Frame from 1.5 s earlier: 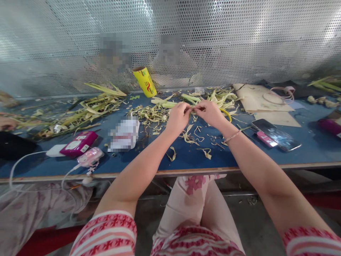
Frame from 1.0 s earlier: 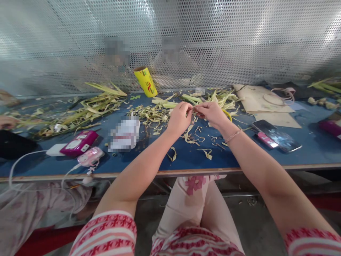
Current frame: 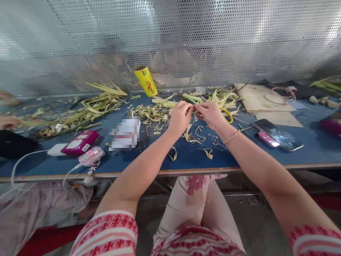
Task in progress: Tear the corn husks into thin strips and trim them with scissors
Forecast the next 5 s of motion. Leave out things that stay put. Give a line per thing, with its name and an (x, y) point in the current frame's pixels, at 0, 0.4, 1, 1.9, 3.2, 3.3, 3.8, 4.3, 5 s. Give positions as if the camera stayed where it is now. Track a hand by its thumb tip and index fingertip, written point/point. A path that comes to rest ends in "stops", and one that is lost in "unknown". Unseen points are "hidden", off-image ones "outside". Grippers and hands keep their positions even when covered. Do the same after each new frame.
right hand: (191, 104)/(190, 109) (190, 106)/(190, 110) (197, 106)/(192, 103) (200, 105)/(196, 103) (197, 113)/(192, 113) (199, 106)/(196, 105) (197, 109)/(198, 108) stops

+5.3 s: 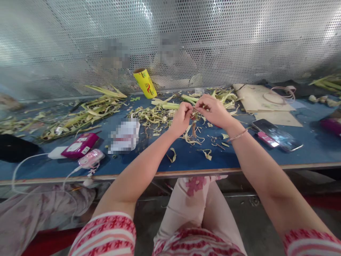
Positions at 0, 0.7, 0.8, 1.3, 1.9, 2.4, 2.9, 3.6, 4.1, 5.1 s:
right hand: (197, 109)/(197, 110) (196, 108)/(197, 108) (195, 108)/(196, 108) (193, 107)/(195, 107) (196, 109)/(196, 108) (191, 107)/(193, 106) (193, 106)/(194, 104) (192, 108)/(191, 106) (193, 107)/(192, 106) (193, 105)/(194, 104)

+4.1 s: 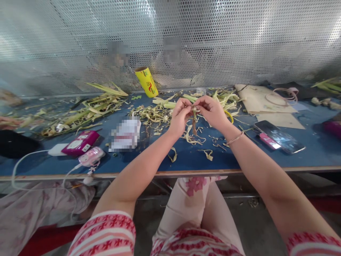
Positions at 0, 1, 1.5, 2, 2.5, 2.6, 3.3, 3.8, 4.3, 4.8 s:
right hand: (195, 107)/(194, 106) (195, 105)/(196, 103) (194, 106)/(195, 104) (194, 105)/(195, 104) (193, 106)/(195, 104) (193, 106)/(195, 105) (193, 108)/(195, 105) (194, 109)/(195, 106) (194, 108)/(197, 106) (192, 111)/(194, 115)

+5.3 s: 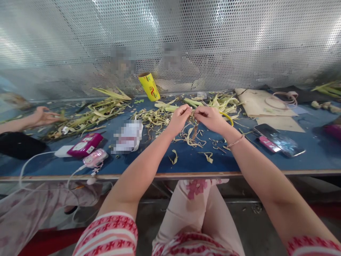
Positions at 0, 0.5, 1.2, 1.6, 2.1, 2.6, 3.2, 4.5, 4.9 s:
small corn husk piece with thin strips: (192, 116) (192, 116) (193, 115) (198, 115) (204, 115) (204, 116) (200, 114) (198, 113) (195, 113)
left hand: (194, 107)/(186, 116) (192, 106)/(186, 114) (194, 104)/(190, 114) (190, 102)/(196, 114) (195, 112)/(195, 117) (196, 118)/(196, 119) (196, 114)/(193, 117) (194, 114)/(196, 119) (195, 118)/(197, 117)
right hand: (194, 115)/(198, 120) (190, 116)/(203, 121) (194, 112)/(201, 119) (199, 108)/(204, 115) (204, 102)/(208, 110) (202, 100)/(207, 108) (199, 103)/(205, 109) (198, 110)/(202, 112) (195, 113)/(201, 115)

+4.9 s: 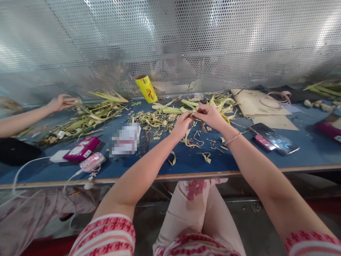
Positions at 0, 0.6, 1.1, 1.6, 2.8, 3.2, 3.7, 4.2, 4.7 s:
small corn husk piece with thin strips: (192, 114) (186, 115) (184, 114) (180, 112) (182, 109) (182, 109) (183, 109) (183, 109) (178, 107)
red and yellow handled scissors: (224, 118) (211, 116) (211, 114) (200, 112) (197, 114) (197, 113) (197, 113) (199, 111) (198, 115)
left hand: (192, 119)/(194, 118) (186, 111)/(187, 111) (183, 112)/(183, 110) (177, 110)/(177, 108) (181, 109)/(179, 107) (182, 109)/(180, 107) (182, 109)/(181, 107) (182, 109)/(180, 104) (177, 108)/(176, 105)
right hand: (192, 114)/(198, 116) (215, 124)/(215, 125) (214, 119)/(218, 111) (195, 117)/(204, 111) (192, 119)/(199, 114) (192, 119)/(199, 115) (191, 118)/(200, 117) (193, 115)/(203, 117) (192, 119)/(202, 120)

